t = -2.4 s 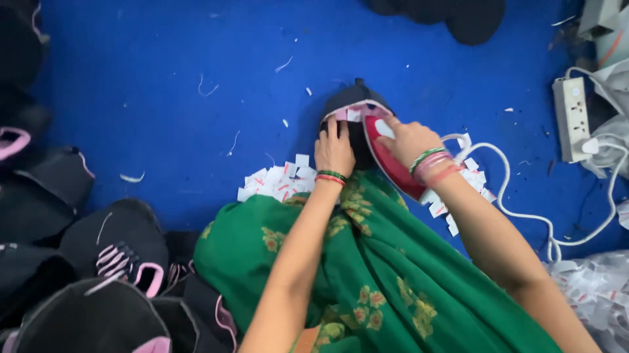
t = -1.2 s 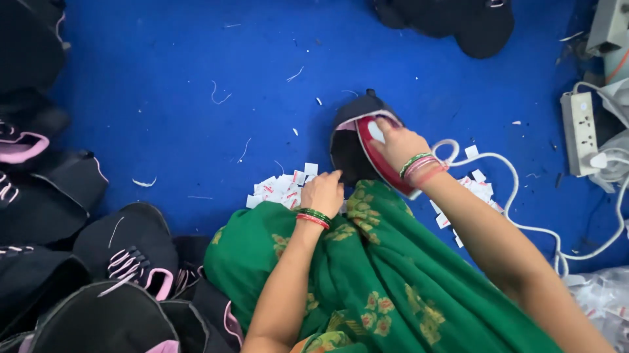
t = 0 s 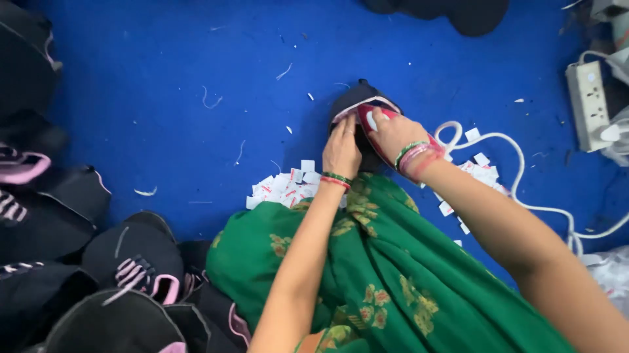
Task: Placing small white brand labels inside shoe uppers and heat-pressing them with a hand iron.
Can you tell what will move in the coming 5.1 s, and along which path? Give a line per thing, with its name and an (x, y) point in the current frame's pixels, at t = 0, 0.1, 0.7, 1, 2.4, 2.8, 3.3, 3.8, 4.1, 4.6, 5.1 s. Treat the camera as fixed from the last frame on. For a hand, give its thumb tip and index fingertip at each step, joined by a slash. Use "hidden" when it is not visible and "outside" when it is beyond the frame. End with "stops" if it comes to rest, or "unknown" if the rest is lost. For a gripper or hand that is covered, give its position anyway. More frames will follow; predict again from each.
red and white hand iron: (391, 139) (396, 145) (463, 133) (434, 107) (449, 109) stops
black shoe upper with pink lining: (113, 324) (113, 324) (113, 324) (113, 324) (333, 122) (345, 129) (359, 139) (363, 138) (361, 134) stops
left hand: (350, 138)/(352, 114) (353, 136)/(353, 108) (349, 124)/(330, 109) outside (324, 168)/(309, 152) (278, 160)/(277, 150) (303, 173)/(301, 172) (362, 115)/(366, 115) (362, 116)/(367, 114) (362, 122)/(364, 120) (361, 129)/(364, 121)
right hand: (371, 131)/(378, 108) (377, 136)/(385, 112) (465, 113)/(475, 104) (461, 82)/(459, 90) (358, 148)/(362, 122) (376, 133)/(384, 124) (387, 159)/(386, 148) (369, 165)/(372, 136) (368, 163)/(373, 134) (369, 161)/(371, 127) (370, 161)/(367, 128)

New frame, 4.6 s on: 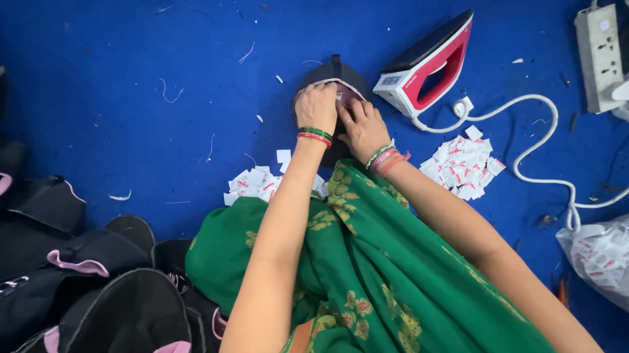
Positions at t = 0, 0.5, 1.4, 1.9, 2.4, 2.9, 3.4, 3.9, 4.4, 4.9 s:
red and white hand iron: (428, 69) (428, 69) (428, 69) (428, 69) (435, 66) (414, 136) (387, 117) (404, 137) (379, 124) (387, 139)
left hand: (329, 95)/(331, 92) (327, 105)/(329, 95) (253, 131)/(245, 119) (327, 134)/(329, 97) (329, 134)/(330, 96) (330, 131)/(334, 93) (330, 124)/(336, 91) (318, 121)/(317, 109) (327, 130)/(321, 98) (328, 129)/(321, 99)
right hand: (341, 139)/(339, 100) (342, 137)/(335, 102) (342, 137)/(334, 100) (348, 129)/(344, 103) (442, 73)/(464, 66) (399, 130)/(398, 93) (350, 113)/(358, 82) (374, 118)/(384, 92) (353, 114)/(356, 82) (365, 134)/(370, 107)

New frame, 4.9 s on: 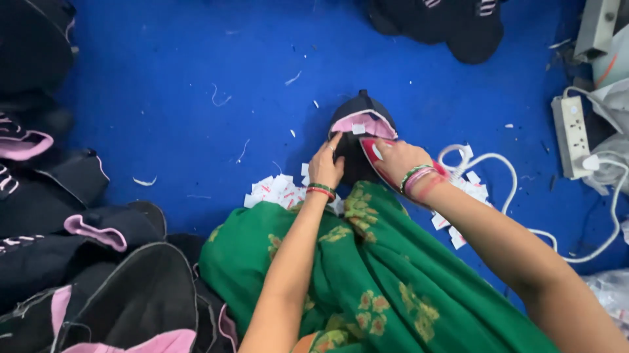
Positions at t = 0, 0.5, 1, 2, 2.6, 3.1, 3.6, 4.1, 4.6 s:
red and white hand iron: (393, 169) (383, 149) (396, 168) (381, 145) (420, 137) (440, 93) (436, 122) stops
black shoe upper with pink lining: (138, 302) (138, 302) (138, 302) (138, 302) (138, 302) (138, 302) (293, 98) (339, 128) (349, 152)
right hand: (375, 162)/(381, 141) (367, 135)/(378, 117) (377, 153)/(386, 137) (363, 127)/(375, 115) (414, 115)/(423, 115) (475, 81)/(459, 82) (395, 147)/(389, 138) (356, 150)/(373, 136) (370, 178)/(375, 167)

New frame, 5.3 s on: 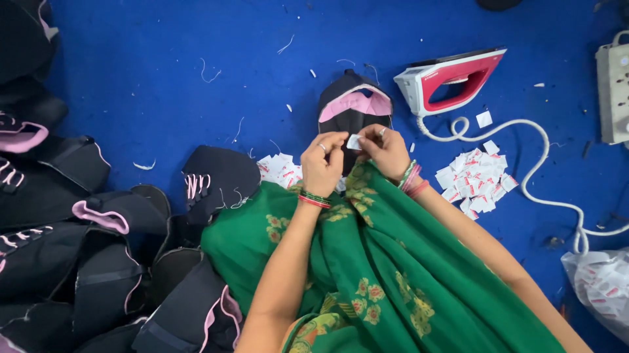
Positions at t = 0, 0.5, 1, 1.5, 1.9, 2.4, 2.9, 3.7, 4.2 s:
red and white hand iron: (450, 83) (450, 83) (450, 83) (450, 83) (450, 83) (453, 82) (446, 119) (402, 125) (389, 111)
black shoe upper with pink lining: (355, 116) (350, 115) (350, 113) (351, 110) (353, 106) (359, 106) (361, 107) (361, 107) (361, 93)
small white brand label: (354, 142) (342, 112) (346, 108) (348, 100) (349, 99) (353, 96) stops
left hand: (338, 145)/(345, 134) (345, 143)/(339, 116) (344, 137)/(343, 109) (349, 128)/(345, 102) (348, 129)/(347, 101) (354, 125)/(350, 98) (356, 125)/(354, 96) (350, 127)/(345, 97) (351, 133)/(343, 96)
right hand: (361, 140)/(357, 139) (344, 105)/(342, 101) (370, 118)/(358, 102) (367, 120)/(351, 100) (394, 113)/(383, 97) (459, 90)/(469, 88) (446, 107)/(466, 74) (378, 111)/(389, 82) (368, 102)/(371, 76)

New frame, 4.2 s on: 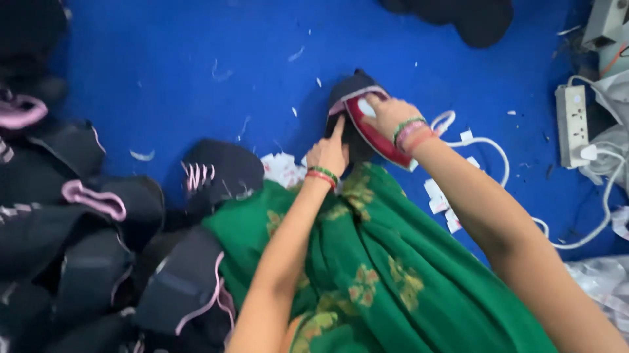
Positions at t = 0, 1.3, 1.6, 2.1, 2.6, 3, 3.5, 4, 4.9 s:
red and white hand iron: (380, 129) (386, 144) (374, 147) (372, 144) (378, 138) (435, 172) (447, 117) (462, 108) (453, 108)
black shoe upper with pink lining: (221, 175) (221, 175) (221, 175) (221, 175) (221, 175) (221, 175) (221, 175) (204, 171) (359, 108)
left hand: (344, 149)/(339, 115) (340, 144)/(331, 115) (342, 144)/(332, 114) (342, 144)/(333, 114) (342, 134)/(340, 103) (332, 124)/(317, 116) outside (233, 163)/(225, 155) (336, 129)/(330, 115)
right hand: (361, 121)/(365, 99) (365, 128)/(377, 110) (358, 130)/(373, 115) (356, 133)/(362, 110) (361, 125)/(372, 110) (420, 142)/(422, 130) (473, 96)/(470, 105) (488, 105)/(490, 110) (371, 135)/(390, 124)

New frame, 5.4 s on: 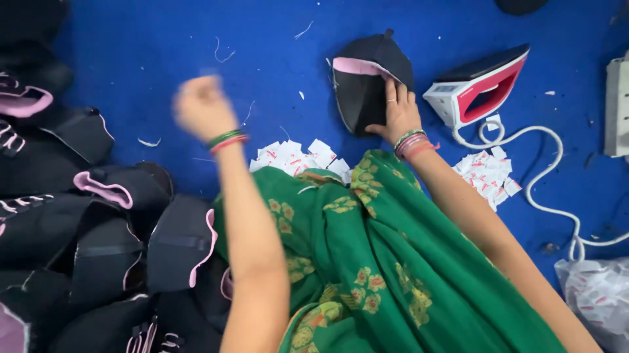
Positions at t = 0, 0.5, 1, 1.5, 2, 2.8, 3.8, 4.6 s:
red and white hand iron: (478, 88) (478, 88) (478, 88) (478, 88) (478, 88) (478, 88) (478, 88) (488, 102)
black shoe upper with pink lining: (371, 83) (369, 101) (367, 120) (367, 118) (370, 117) (365, 111) (364, 104) (375, 100)
small white brand label: hidden hidden (318, 150) (267, 121) (377, 108) (373, 105) (374, 94) (380, 90)
left hand: (218, 91)/(208, 83) (332, 158)/(320, 147) (318, 150)/(320, 148) (264, 123)/(265, 114) (371, 101)/(380, 98) (363, 126)/(369, 105) (362, 121)/(369, 95) (367, 116)/(374, 90)
right hand: (371, 129)/(391, 76) (380, 149)/(378, 96) (375, 103)/(382, 99) (383, 101)/(381, 96) (393, 111)/(384, 103) (387, 131)/(377, 108) (403, 113)/(391, 94) (504, 100)/(531, 78)

